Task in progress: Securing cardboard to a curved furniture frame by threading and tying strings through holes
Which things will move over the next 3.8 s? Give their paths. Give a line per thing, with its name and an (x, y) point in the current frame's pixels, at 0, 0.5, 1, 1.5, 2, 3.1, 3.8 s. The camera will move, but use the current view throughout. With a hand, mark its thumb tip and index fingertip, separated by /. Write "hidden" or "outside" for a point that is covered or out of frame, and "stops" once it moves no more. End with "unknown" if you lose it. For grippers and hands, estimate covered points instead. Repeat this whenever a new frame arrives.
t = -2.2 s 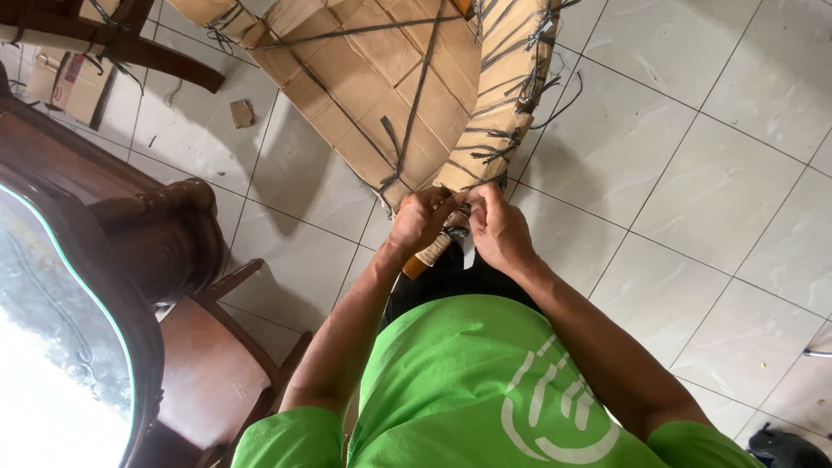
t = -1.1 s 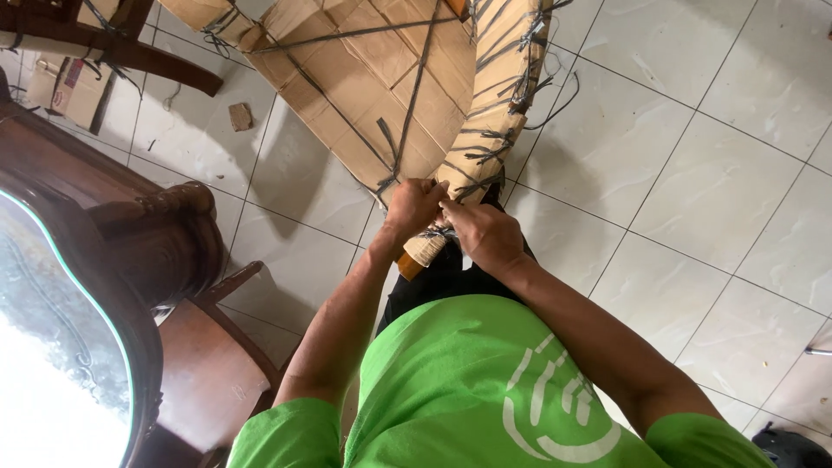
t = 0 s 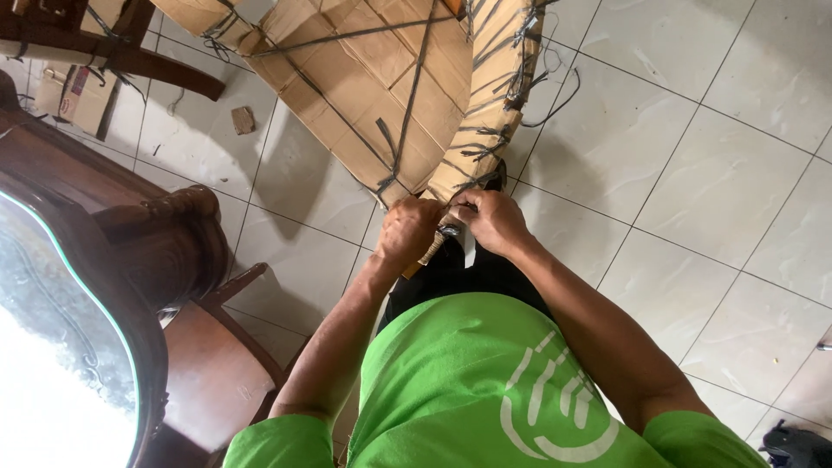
short black tie string: (446, 208) (458, 212) (483, 215) (461, 190) (462, 190) (462, 184) (463, 194)
left hand: (442, 217)/(444, 214) (431, 211)/(429, 212) (457, 210)/(463, 207) (463, 209)/(460, 200) (465, 209)/(463, 203) (461, 203)/(457, 193) (458, 214)/(454, 190)
right hand: (453, 213)/(453, 208) (494, 228)/(491, 227) (518, 225)/(519, 229) (477, 190)/(469, 184) (471, 205)/(468, 204) (466, 208)/(466, 197) (462, 212)/(459, 203)

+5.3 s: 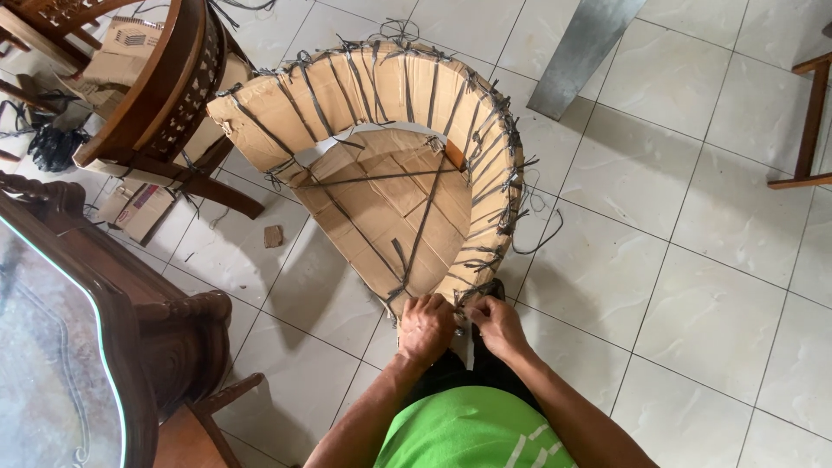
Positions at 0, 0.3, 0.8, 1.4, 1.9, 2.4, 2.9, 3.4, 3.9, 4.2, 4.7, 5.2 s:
long black tie string: hidden hidden hidden hidden hidden hidden (498, 203) (524, 181) (515, 176) (517, 178) (536, 189) (545, 209)
left hand: (452, 313)/(448, 315) (442, 315)/(439, 316) (428, 307)/(417, 290) (421, 280)/(413, 274) (427, 279)/(419, 276) (442, 264)/(431, 257) (455, 202)/(469, 197) (442, 194)/(456, 194) (412, 198)/(424, 194) (413, 199)/(419, 194) (449, 189)/(449, 197) (550, 212)/(543, 209)
right hand: (469, 312)/(469, 312) (482, 312)/(481, 314) (515, 303)/(517, 305) (546, 180)/(544, 178) (537, 114)/(530, 109) (485, 92)/(491, 94) (509, 194)/(511, 197) (586, 159)/(586, 169) (618, 146)/(619, 157) (624, 147)/(625, 160) (631, 170)/(628, 181) (554, 211)/(531, 203)

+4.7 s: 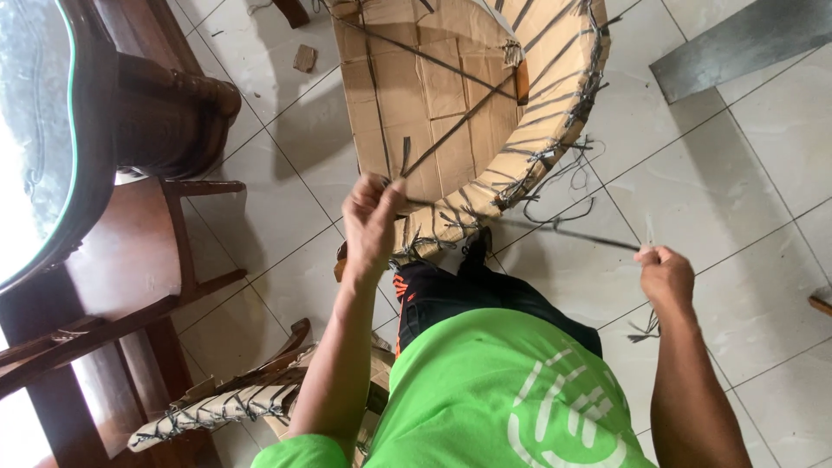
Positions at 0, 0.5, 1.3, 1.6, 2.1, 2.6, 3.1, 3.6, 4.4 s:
long black tie string: (523, 225) (504, 263) (466, 294) (428, 301) (376, 293) (357, 278) (417, 231) (494, 199) (460, 163)
left hand: (403, 188)/(399, 198) (505, 271)/(501, 262) (448, 298)/(442, 311) (409, 311)/(405, 308) (347, 296)/(342, 315) (327, 287)/(323, 285) (320, 238)/(318, 235) (329, 196)/(326, 202) (410, 164)/(409, 170)
right hand: (649, 255)/(639, 261) (512, 271)/(498, 245) (479, 292)/(482, 299) (448, 295)/(450, 297) (400, 290)/(402, 291) (388, 278)/(390, 277) (474, 245)/(475, 244) (527, 234)/(528, 236) (472, 194)/(473, 197)

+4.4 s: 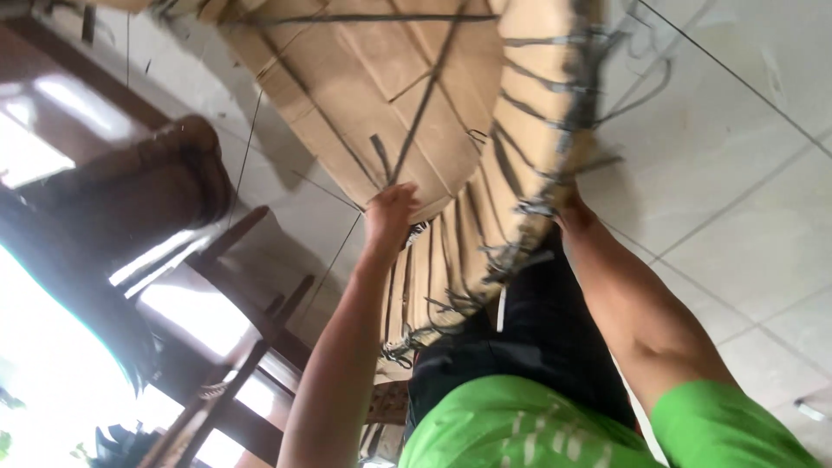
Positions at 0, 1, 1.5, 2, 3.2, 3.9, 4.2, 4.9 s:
long black tie string: (477, 138) (450, 163) (447, 220) (534, 307) (521, 300) (506, 290) (503, 283) (490, 285)
left hand: (413, 188)/(414, 191) (404, 147)/(417, 151) (370, 243)/(386, 219) (505, 322)/(508, 304) (504, 312)/(509, 319) (497, 301)/(499, 317) (495, 312)/(506, 317) (491, 305)/(500, 294)
right hand: (508, 161)/(510, 164) (545, 186)/(524, 182) (585, 255)/(575, 259) (573, 311)/(574, 304) (540, 302)/(542, 300) (524, 294)/(531, 288) (524, 263)/(525, 261) (502, 256)/(501, 261)

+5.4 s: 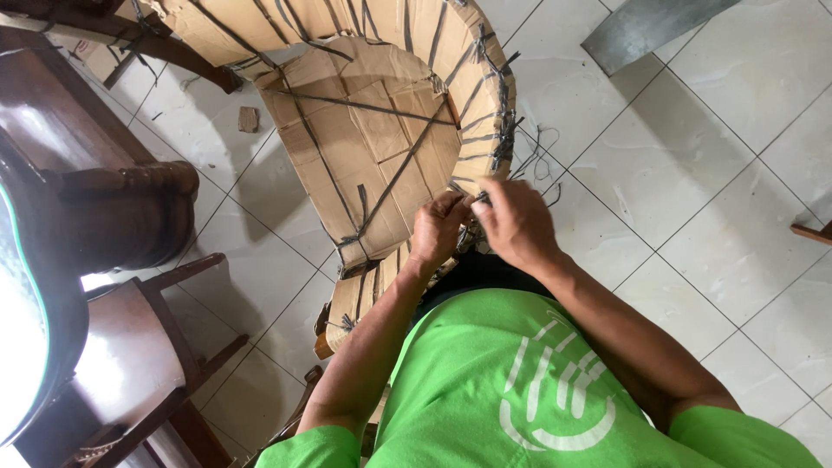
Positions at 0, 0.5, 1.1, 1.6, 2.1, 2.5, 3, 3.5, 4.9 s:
long black tie string: (476, 200) (470, 202) (469, 202) (474, 202) (475, 201) (470, 204) (465, 209) (462, 206) (464, 218)
left hand: (473, 200)/(476, 203) (471, 202)/(467, 211) (471, 194)/(467, 209) (464, 198)/(472, 201) (476, 197)/(466, 206) (471, 191)/(460, 206) (462, 201)/(455, 214) (452, 177)/(450, 189) (456, 222)/(462, 227)
right hand: (483, 198)/(478, 180) (475, 210)/(472, 194) (479, 212)/(478, 204) (496, 203)/(484, 197) (485, 209)/(486, 198) (479, 216)/(477, 205) (465, 226)/(466, 227) (471, 224)/(465, 221) (468, 221)/(465, 219)

